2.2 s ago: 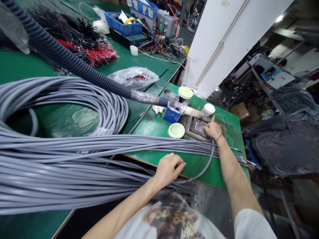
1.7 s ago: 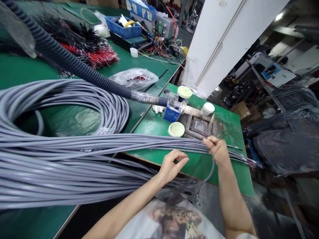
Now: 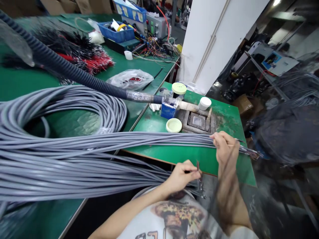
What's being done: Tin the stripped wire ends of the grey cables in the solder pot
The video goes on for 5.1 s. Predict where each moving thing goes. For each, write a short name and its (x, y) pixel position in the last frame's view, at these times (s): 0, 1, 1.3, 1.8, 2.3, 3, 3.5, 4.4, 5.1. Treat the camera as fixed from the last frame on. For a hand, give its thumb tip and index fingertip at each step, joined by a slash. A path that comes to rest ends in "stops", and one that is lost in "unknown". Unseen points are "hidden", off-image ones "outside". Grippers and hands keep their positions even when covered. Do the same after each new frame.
grey multi-core cable: (199, 182) (196, 182) (196, 185) (193, 182) (194, 179) (196, 171) (207, 168) (202, 142) (209, 140)
left hand: (201, 173)/(200, 175) (199, 169)/(200, 172) (197, 171)/(200, 174) (194, 168)/(195, 170) (194, 166)/(195, 168) (194, 153)/(194, 155) (190, 144)/(193, 143) (176, 157)/(178, 155) (176, 158)/(178, 156)

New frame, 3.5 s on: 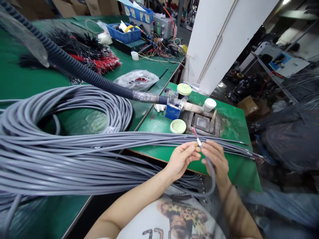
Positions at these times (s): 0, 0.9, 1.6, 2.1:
grey multi-core cable: (212, 173) (206, 145) (214, 143) (210, 140)
left hand: (195, 147)/(198, 146) (180, 160)/(182, 158) stops
right hand: (204, 159)/(203, 150) (185, 116)/(183, 116) (197, 113)/(195, 113) (212, 113)/(211, 114)

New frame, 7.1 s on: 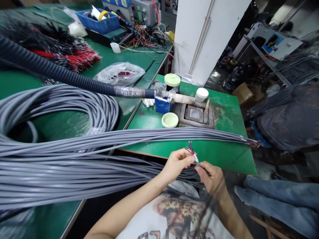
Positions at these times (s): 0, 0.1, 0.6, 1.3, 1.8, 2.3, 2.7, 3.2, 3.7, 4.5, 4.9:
grey multi-core cable: (199, 165) (199, 164) (196, 162) (191, 163) (192, 161) (203, 181) (204, 165) (201, 173) (201, 153) (210, 145) (214, 145)
left hand: (196, 158)/(194, 159) (191, 153)/(189, 153) (188, 153)/(188, 152) (187, 148)/(186, 148) (185, 146)/(184, 147) (197, 157)/(196, 159) (192, 150)/(191, 151) (191, 150)/(190, 151) (180, 149)/(182, 149) stops
right hand: (198, 168)/(196, 172) (197, 167)/(196, 172) (194, 163)/(193, 169) (189, 164)/(189, 169) (190, 162)/(189, 167) (200, 153)/(195, 155) (197, 154)/(196, 159) (194, 148)/(195, 155) (175, 116)/(180, 120) (188, 109)/(193, 113) (202, 111)/(204, 115)

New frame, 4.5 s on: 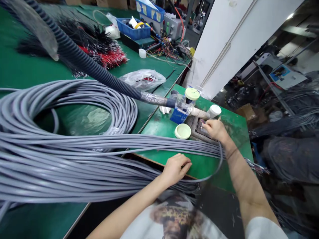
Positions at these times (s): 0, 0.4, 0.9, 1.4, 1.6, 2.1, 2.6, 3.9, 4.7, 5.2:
grey multi-core cable: (220, 165) (221, 165) (220, 164) (213, 165) (210, 166) (218, 163) (218, 163) (213, 184) (208, 190) (205, 204)
left hand: (190, 164)/(191, 165) (191, 164)/(191, 165) (191, 164)/(191, 165) (191, 163)/(191, 165) (191, 163)/(191, 165) (190, 163)/(190, 165) (191, 164)/(191, 165) (203, 157)/(205, 155) (205, 165)/(207, 166) (211, 184)/(211, 190)
right hand: (202, 125)/(205, 129) (212, 128)/(214, 132) (211, 128)/(213, 131) (191, 126)/(194, 130) (186, 128)/(188, 130) (200, 125)/(203, 129) (209, 128)/(211, 132) (205, 158)/(203, 164) (208, 171)/(204, 159) (208, 169)/(208, 174)

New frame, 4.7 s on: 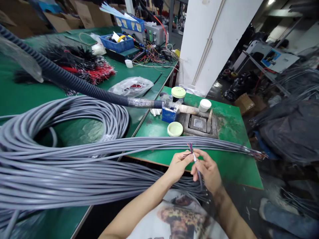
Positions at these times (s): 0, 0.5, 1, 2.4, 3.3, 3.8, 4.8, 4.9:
grey multi-core cable: (200, 178) (196, 190) (193, 187) (196, 184) (194, 182) (197, 180) (193, 173) (194, 172)
left hand: (194, 156)/(198, 156) (201, 172)/(203, 177) (195, 169)/(197, 173) (196, 169)/(196, 170) (191, 165)/(192, 167) (194, 167)/(194, 169) (186, 153)/(187, 156) (189, 156)/(189, 159)
right hand: (198, 161)/(195, 151) (197, 158)/(197, 163) (211, 149)/(212, 155) (197, 158)/(197, 159) (210, 151)/(213, 158) (190, 156)/(190, 163) (194, 160)/(186, 156) (193, 156)/(188, 153)

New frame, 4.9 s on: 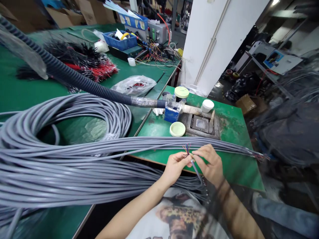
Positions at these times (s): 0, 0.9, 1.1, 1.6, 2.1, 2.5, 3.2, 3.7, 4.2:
grey multi-core cable: (197, 174) (197, 177) (210, 170) (207, 149) (202, 145) (219, 142) (212, 140) (200, 162) (204, 179)
left hand: (192, 157)/(192, 160) (184, 148)/(187, 149) (182, 152)/(186, 148) (184, 172)/(188, 167) (183, 171)/(187, 167) (184, 170)/(189, 162) (186, 164)/(191, 158) (192, 155)/(195, 154) (199, 166)/(201, 168)
right hand: (196, 157)/(192, 154) (195, 164)/(187, 159) (197, 151)/(191, 145) (185, 118)/(182, 118) (181, 116)/(180, 117) (209, 111)/(207, 112) (210, 114)/(209, 115) (204, 170)/(197, 163) (207, 179)/(202, 174)

